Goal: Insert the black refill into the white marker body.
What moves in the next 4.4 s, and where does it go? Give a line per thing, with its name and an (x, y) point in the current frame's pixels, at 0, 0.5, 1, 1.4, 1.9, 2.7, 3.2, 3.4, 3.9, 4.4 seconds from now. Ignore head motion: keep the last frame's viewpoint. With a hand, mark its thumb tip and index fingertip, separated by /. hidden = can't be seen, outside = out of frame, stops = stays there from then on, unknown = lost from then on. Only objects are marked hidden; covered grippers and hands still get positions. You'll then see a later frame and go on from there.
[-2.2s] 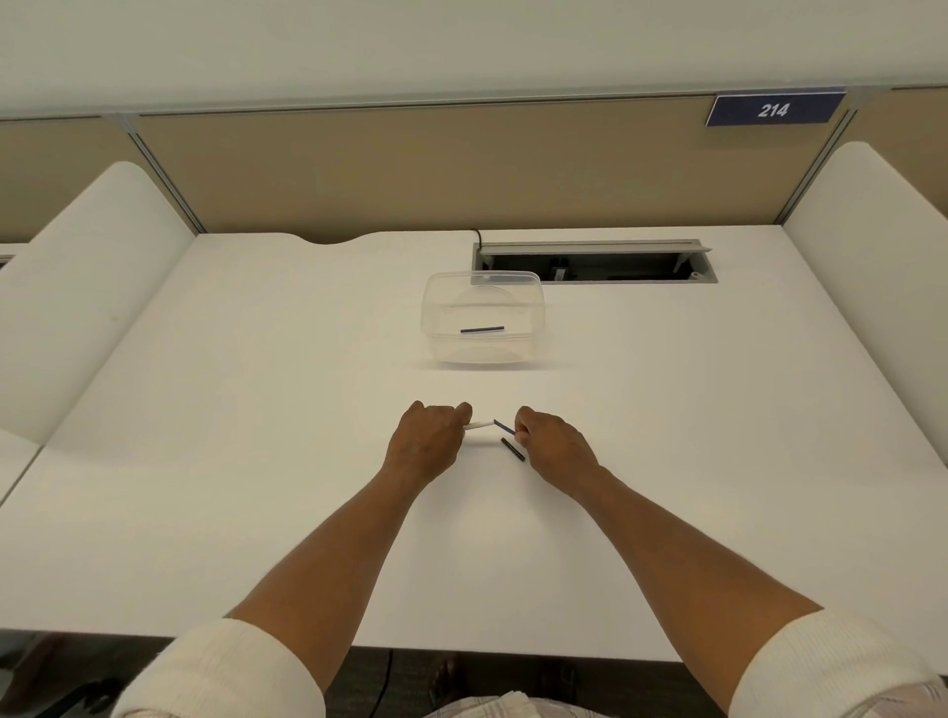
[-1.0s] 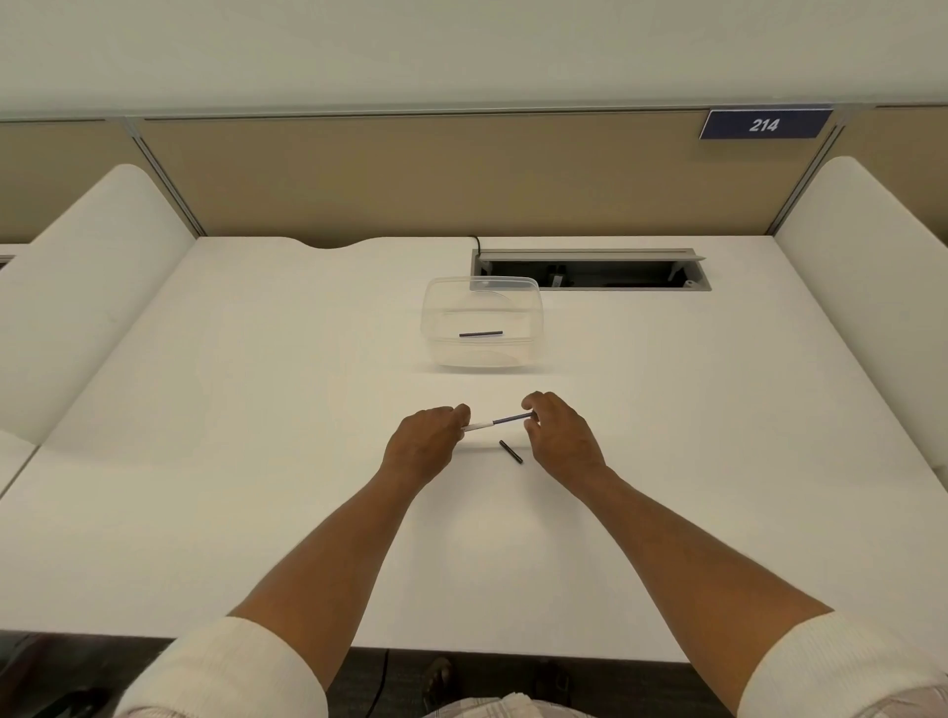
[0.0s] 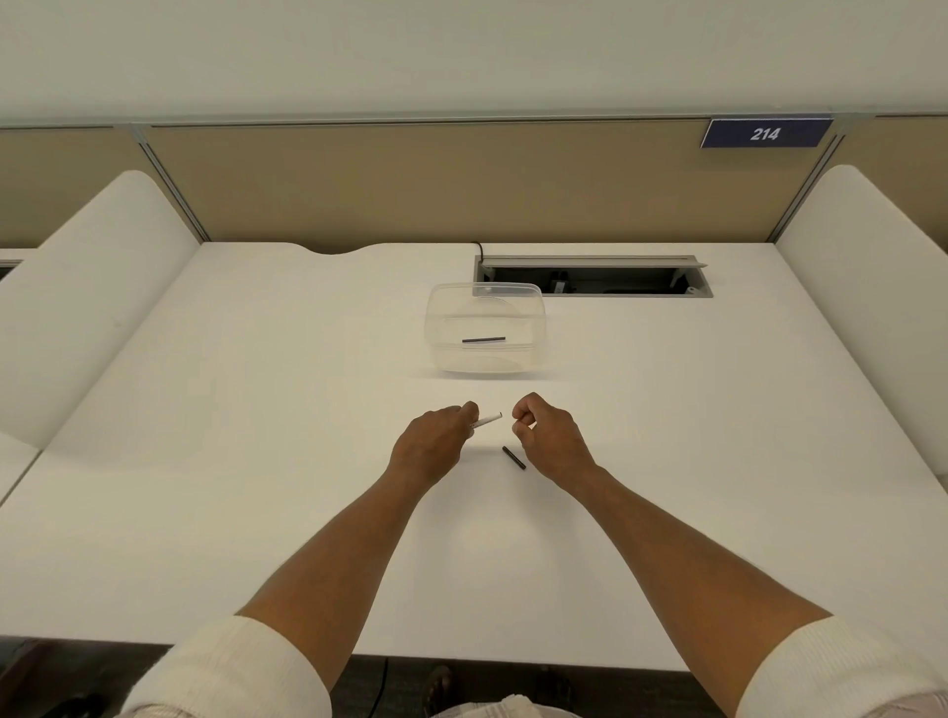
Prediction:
white marker body: (477, 423) (465, 404) (453, 399) (456, 431) (452, 439) (480, 451) (485, 452) (486, 453) (488, 448) (498, 445)
black refill: (514, 457) (514, 457) (514, 457) (512, 455) (518, 455) (521, 446) (528, 446) (526, 447) (524, 440) (532, 438)
left hand: (463, 425)/(462, 424) (457, 410)/(451, 408) (445, 406)/(440, 405) (451, 434)/(455, 433) (447, 441)/(451, 441) (472, 452)/(479, 453) (476, 454)/(483, 454) (474, 455)/(482, 457) (480, 450)/(486, 451) (489, 447)/(496, 444)
right hand: (520, 427)/(516, 422) (526, 434)/(519, 431) (522, 463)/(525, 452) (517, 462)/(525, 453) (539, 455)/(531, 454) (539, 450)/(536, 450) (546, 446)/(539, 448) (542, 446)/(534, 448) (526, 446)/(524, 439) (538, 443)/(533, 443)

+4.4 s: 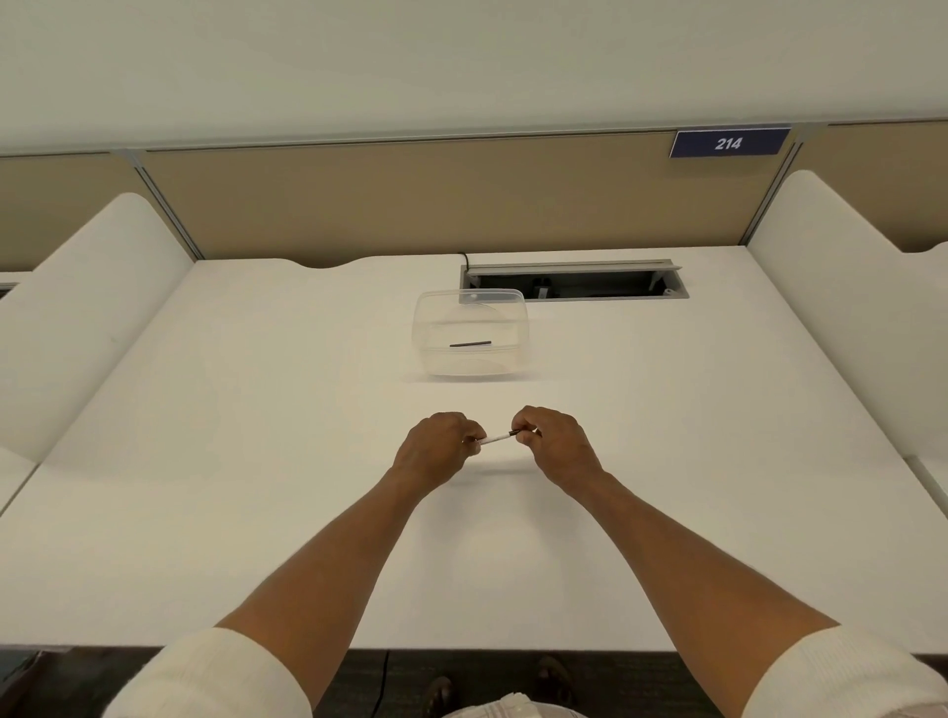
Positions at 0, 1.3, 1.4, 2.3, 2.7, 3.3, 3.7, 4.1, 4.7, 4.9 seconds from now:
white marker body: (484, 441) (482, 429) (482, 430) (486, 422) (481, 420) (484, 415) (483, 415) (482, 416) (485, 414) (488, 412)
left hand: (475, 443)/(482, 440) (471, 430)/(475, 429) (471, 431)/(474, 429) (476, 423)/(479, 422) (466, 416)/(473, 419) (471, 414)/(474, 416) (469, 413)/(472, 415) (469, 413)/(473, 415) (473, 410)/(477, 412) (476, 408)/(479, 410)
right hand: (523, 437)/(517, 437) (519, 420)/(514, 429) (515, 420)/(515, 432) (511, 407)/(525, 436) (505, 411)/(514, 430) (511, 392)/(514, 427) (509, 396)/(519, 429) (511, 404)/(518, 426) stops

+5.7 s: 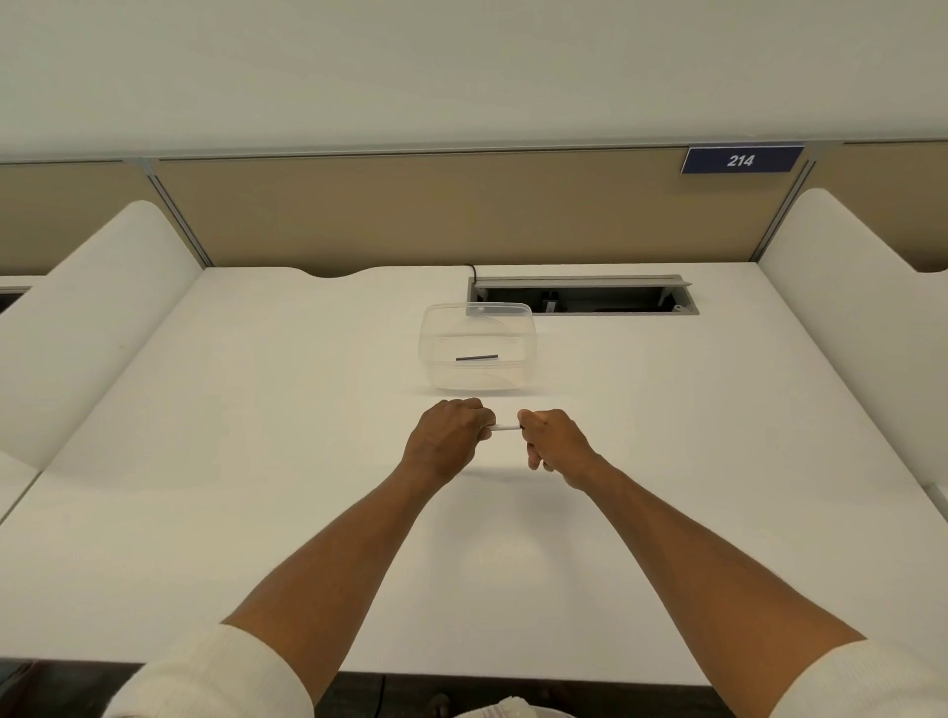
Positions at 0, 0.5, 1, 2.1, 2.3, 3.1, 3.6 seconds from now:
white marker body: (495, 428) (495, 431) (492, 431) (511, 432) (515, 433) (521, 450) (521, 452)
left hand: (480, 421)/(484, 424) (481, 424)/(485, 427) (480, 423)/(490, 430) (508, 428)/(491, 391) (514, 423)/(498, 391) (518, 437)/(516, 406) (520, 433)/(501, 405)
right hand: (523, 419)/(527, 444) (526, 424)/(526, 442) (515, 434)/(513, 447) (532, 461)/(529, 469) (530, 465)/(530, 474) (518, 473)/(528, 463) (516, 463)/(528, 462)

